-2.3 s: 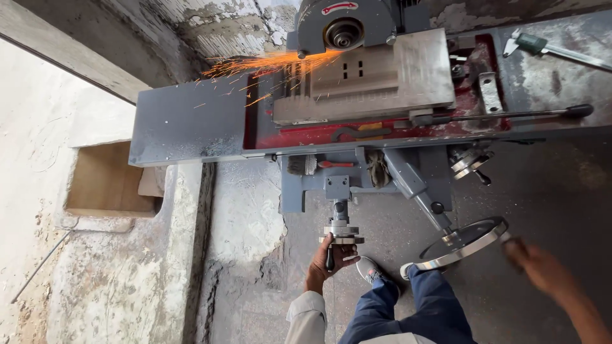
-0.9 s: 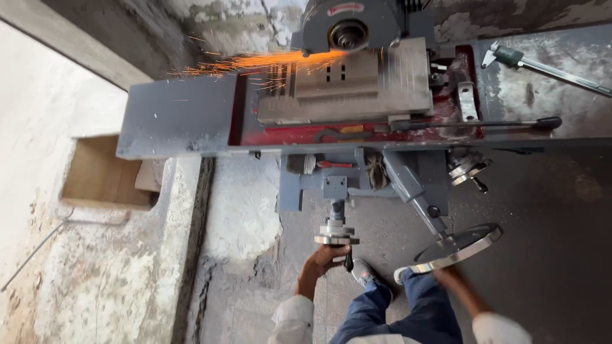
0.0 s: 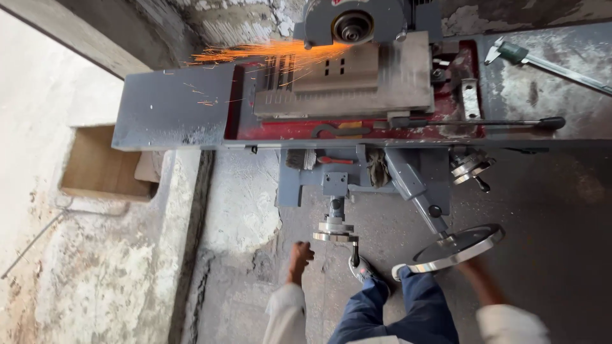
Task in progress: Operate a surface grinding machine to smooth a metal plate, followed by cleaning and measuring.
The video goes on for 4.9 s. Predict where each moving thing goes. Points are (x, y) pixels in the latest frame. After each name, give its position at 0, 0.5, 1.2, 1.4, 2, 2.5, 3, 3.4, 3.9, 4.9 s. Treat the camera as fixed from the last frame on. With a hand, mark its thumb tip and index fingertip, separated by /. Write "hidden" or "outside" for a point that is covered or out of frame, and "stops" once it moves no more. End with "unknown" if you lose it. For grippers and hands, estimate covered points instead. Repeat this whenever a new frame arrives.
large black handwheel with chrome rim: (456, 247) (456, 249) (451, 247) (453, 250) (446, 242) (451, 237) (449, 240) (444, 244) (455, 244) (461, 241)
left hand: (313, 240)/(315, 246) (315, 229)/(318, 233) (310, 228)/(320, 236) (312, 226)/(318, 234) (312, 225)/(314, 230) (312, 222)/(318, 232) (309, 221)/(321, 232) (313, 222)/(324, 229) (320, 230)/(320, 229) (360, 236)/(317, 225)
right hand: (449, 254)/(454, 249) (439, 260)/(449, 253) (399, 271)/(410, 262) (449, 254)/(457, 252) (451, 254)/(458, 256) (467, 243)/(472, 247) (468, 247)/(468, 247) (425, 274)/(427, 281) (406, 274)/(412, 274) (410, 270)/(416, 280)

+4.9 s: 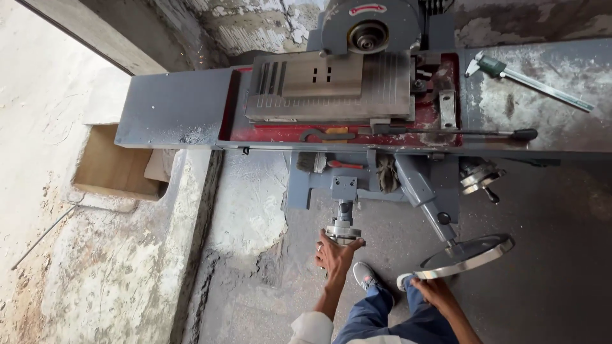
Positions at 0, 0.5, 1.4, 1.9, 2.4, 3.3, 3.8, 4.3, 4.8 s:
small silver handwheel with black handle: (343, 239) (342, 244) (329, 242) (344, 247) (363, 247) (344, 244) (333, 249) (340, 247) (354, 242)
large black handwheel with chrome rim: (465, 256) (467, 257) (452, 256) (476, 269) (491, 260) (472, 259) (442, 266) (471, 270) (482, 258)
left hand: (362, 245)/(320, 232) (329, 236)/(340, 247) (339, 239)/(343, 244) (355, 250)/(356, 249) (383, 247)/(375, 244) (347, 267)/(353, 263) (362, 260)/(360, 260) (322, 262)/(318, 256) (337, 233)/(340, 237)
right hand: (412, 283)/(418, 294) (426, 277)/(431, 282) (464, 271)/(465, 280) (476, 297)/(475, 302) (470, 287)/(474, 294) (465, 281)/(473, 281) (444, 285)/(450, 292) (420, 289)/(426, 294) (452, 272)/(457, 264)

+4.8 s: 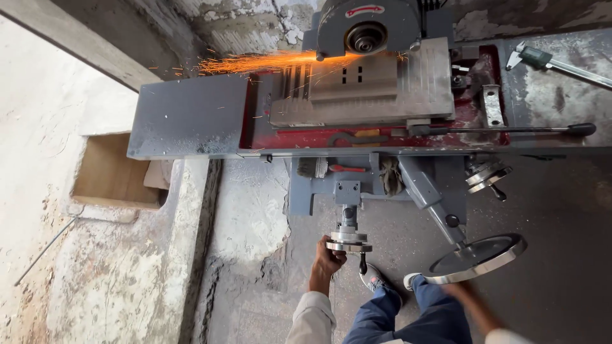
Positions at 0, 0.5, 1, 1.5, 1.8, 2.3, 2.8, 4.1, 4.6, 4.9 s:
small silver handwheel with black handle: (349, 247) (361, 242) (349, 255) (330, 254) (332, 248) (335, 255) (349, 258) (338, 249) (333, 247) (333, 249)
large black handwheel with chrome rim: (476, 258) (487, 258) (478, 270) (453, 270) (463, 265) (464, 268) (478, 272) (468, 261) (457, 261) (462, 261)
left hand: (331, 239)/(335, 242) (340, 235)/(347, 249) (318, 249)/(321, 257) (313, 244)/(316, 250) (305, 246)/(307, 231) (315, 242)/(328, 252) (327, 243)/(335, 254) (322, 243)/(337, 251) (346, 247)/(342, 252) (335, 242)/(343, 253)
right hand: (447, 273)/(452, 264) (434, 288)/(437, 292) (437, 290)/(444, 289) (403, 299)/(400, 299) (502, 265)/(511, 278) (473, 274)/(475, 275) (499, 271)/(500, 272) (440, 275)/(444, 271) (474, 278)/(472, 285) (440, 269)/(449, 261)

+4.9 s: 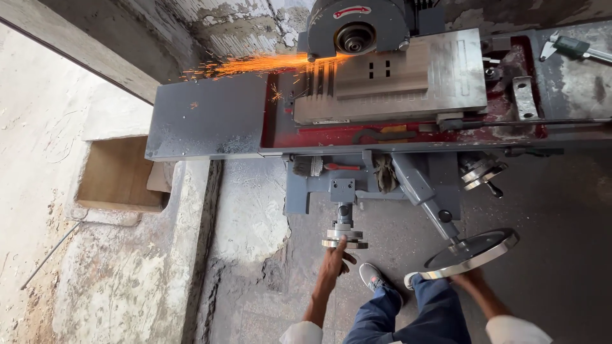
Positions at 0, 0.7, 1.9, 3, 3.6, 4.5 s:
small silver handwheel with black handle: (344, 244) (357, 244) (353, 245) (358, 247) (362, 250) (349, 252)
large black handwheel with chrome rim: (471, 253) (482, 253) (482, 258) (488, 258) (495, 261) (478, 264)
left hand: (347, 237)/(354, 247) (360, 238)/(367, 245) (366, 250)/(361, 241) (380, 254)/(374, 247) (378, 257)/(361, 246) (332, 241)/(335, 246)
right hand: (449, 262)/(457, 253) (477, 270)/(479, 278) (432, 283)/(435, 289) (439, 284)/(445, 289) (441, 294)/(445, 300) (483, 258)/(470, 259)

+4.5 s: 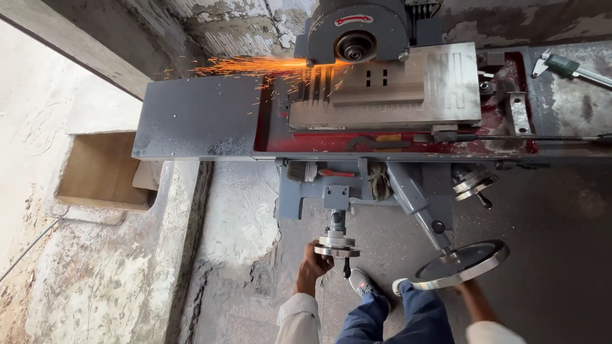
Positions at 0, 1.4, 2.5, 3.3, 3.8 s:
large black handwheel with chrome rim: (460, 264) (465, 258) (459, 257) (452, 252) (457, 251)
left hand: (320, 240)/(324, 245) (323, 237)/(335, 244) (316, 230)/(338, 247) (339, 239)/(335, 249) (325, 234)/(343, 244)
right hand: (465, 258)/(453, 259) (476, 258)/(481, 258) (475, 268)/(474, 267) (438, 275)/(439, 281) (450, 278)/(450, 283)

